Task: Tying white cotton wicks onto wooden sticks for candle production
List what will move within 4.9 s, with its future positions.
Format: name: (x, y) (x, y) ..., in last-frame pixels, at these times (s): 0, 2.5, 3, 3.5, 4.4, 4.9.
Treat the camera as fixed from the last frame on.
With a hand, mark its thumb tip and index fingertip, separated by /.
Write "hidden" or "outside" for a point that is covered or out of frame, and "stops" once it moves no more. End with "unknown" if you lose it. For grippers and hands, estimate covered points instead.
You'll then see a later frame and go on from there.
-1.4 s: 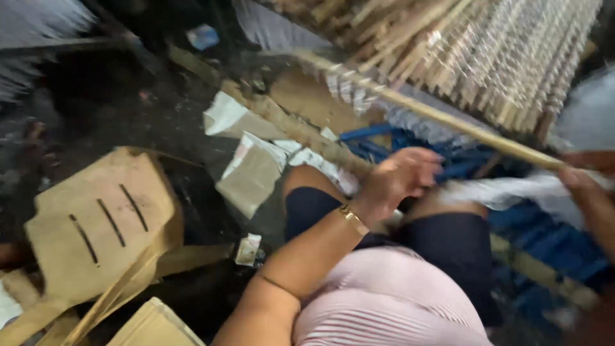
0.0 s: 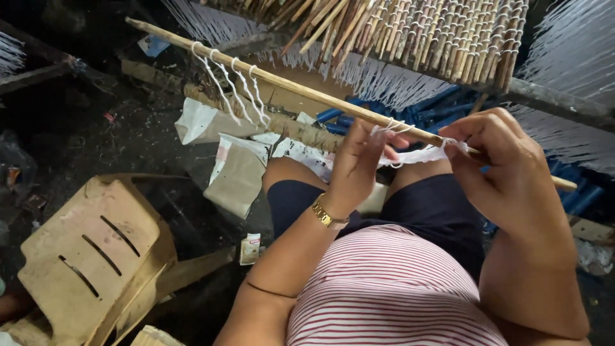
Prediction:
long wooden stick: (341, 104) hidden (343, 114) (339, 114) (390, 81) (407, 74)
bundle of white cotton wicks: (423, 155) hidden (428, 165) (419, 169) (451, 146) (477, 141)
left hand: (379, 138)/(393, 126) (433, 152)/(444, 148) (401, 155)/(399, 144) (363, 139)/(378, 156) (297, 104)/(314, 130) (380, 130)/(390, 126)

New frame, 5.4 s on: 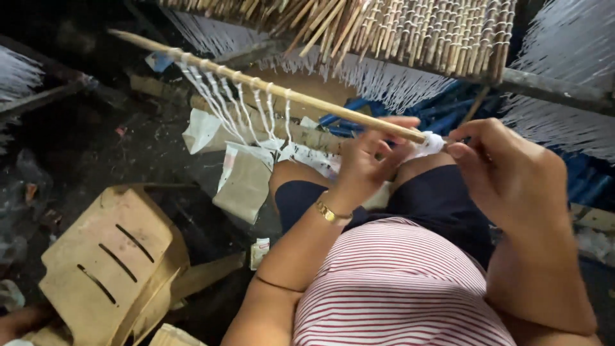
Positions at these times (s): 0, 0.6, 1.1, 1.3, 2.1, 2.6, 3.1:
long wooden stick: (312, 102) (301, 110) (295, 94) (286, 101) (273, 93) (286, 90) (304, 107)
bundle of white cotton wicks: (423, 147) (425, 157) (411, 158) (420, 160) (422, 159) (420, 159) (409, 158)
left hand: (394, 147)/(406, 131) (404, 153)/(406, 147) (362, 134)/(382, 139) (418, 154)/(412, 149) (407, 161)/(412, 153) (413, 162)/(412, 151) (362, 139)/(370, 133)
right hand: (454, 145)/(458, 137) (443, 149)/(441, 128) (456, 145)/(442, 137) (448, 146)/(438, 135) (431, 157)/(432, 137) (439, 154)/(441, 136) (444, 148)/(453, 125)

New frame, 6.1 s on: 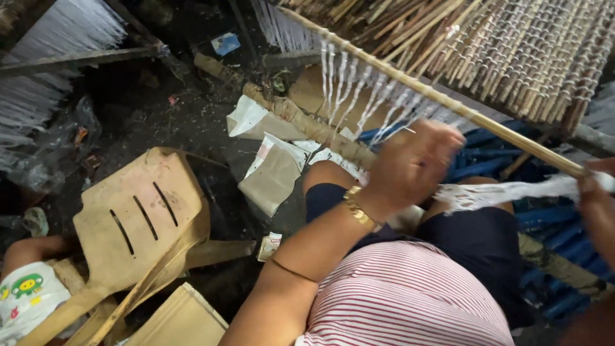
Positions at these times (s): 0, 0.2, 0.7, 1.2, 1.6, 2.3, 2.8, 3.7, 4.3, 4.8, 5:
long wooden stick: (437, 97) (402, 119) (358, 86) (360, 72) (336, 85) (340, 73) (349, 81) (359, 78) (363, 71) (361, 69) (344, 71)
bundle of white cotton wicks: (514, 191) (509, 194) (503, 193) (500, 196) (494, 201) (484, 196) (467, 199) (483, 195) (487, 195) (479, 188) (488, 191)
left hand: (451, 148)/(453, 141) (488, 172)/(502, 161) (488, 202)/(489, 190) (481, 190)/(490, 184) (481, 195)/(485, 184) (456, 178)/(466, 169) (430, 144)/(448, 149) (490, 194)/(489, 189) (490, 210)/(474, 182) (466, 170)/(470, 174) (464, 170)/(470, 165)
right hand: (584, 178)/(578, 172) (539, 196)/(542, 180) (541, 190)/(533, 179) (538, 192)/(521, 179) (483, 188)/(519, 187) (502, 182)/(518, 186) (498, 184)/(518, 188) (514, 183)/(516, 181) (534, 186)/(520, 175) (496, 186)/(519, 175) (515, 185)/(519, 174)

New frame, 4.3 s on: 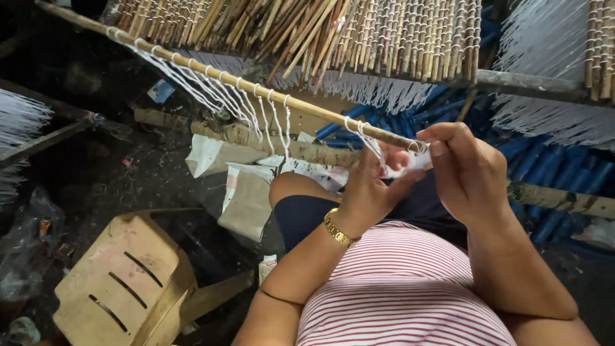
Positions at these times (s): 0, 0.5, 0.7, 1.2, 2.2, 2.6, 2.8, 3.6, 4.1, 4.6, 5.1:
long wooden stick: (255, 88) (254, 87) (238, 93) (259, 86) (268, 112) (255, 101) (269, 102) (313, 66) (264, 94) (260, 86) (251, 78)
bundle of white cotton wicks: (408, 162) (402, 159) (402, 160) (402, 161) (374, 170) (354, 177) (331, 179) (339, 167) (407, 163) (418, 159) (408, 169)
left hand: (417, 175)/(398, 153) (380, 146)/(388, 148) (382, 146)/(387, 140) (408, 165)/(403, 156) (355, 150)/(349, 147) (330, 133)/(340, 157) (297, 124)/(308, 137) (348, 155)/(368, 152) (401, 145)/(411, 119) (380, 139)/(384, 139) (367, 134)/(375, 137)
right hand: (440, 142)/(428, 136) (414, 151)/(429, 135) (426, 146)/(426, 135) (434, 139)/(425, 133) (434, 144)/(438, 144) (418, 143)/(427, 140) (427, 137)/(438, 135) (472, 110)/(478, 102) (452, 133)/(439, 133) (439, 141)/(440, 132) (439, 140)/(437, 134)

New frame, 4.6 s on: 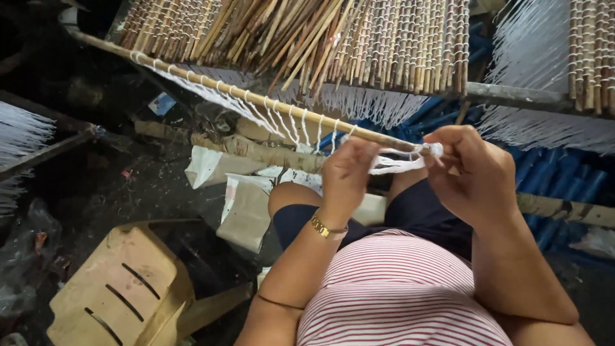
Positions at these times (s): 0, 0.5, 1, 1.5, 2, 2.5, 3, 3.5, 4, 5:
long wooden stick: (259, 100) (251, 93) (247, 88) (247, 82) (232, 99) (223, 97) (186, 118) (194, 114) (234, 102) (226, 109)
bundle of white cotton wicks: (402, 163) (387, 172) (397, 171) (411, 168) (393, 171) (375, 177) (382, 188) (439, 228) stops
left hand: (375, 149)/(378, 150) (362, 145)/(369, 147) (370, 146)/(382, 150) (403, 165)/(412, 157) (368, 150)/(380, 139) (349, 149)/(361, 142) (277, 137)/(290, 131) (311, 146)/(323, 137) (389, 158)/(392, 132) (351, 145)/(361, 170)
right hand: (431, 151)/(432, 142) (431, 150)/(428, 144) (430, 152)/(426, 142) (419, 161)/(423, 139) (419, 164)/(397, 147) (406, 174)/(390, 161) (460, 197)/(447, 193) (484, 187)/(474, 165) (402, 161)/(396, 139) (422, 153)/(415, 142)

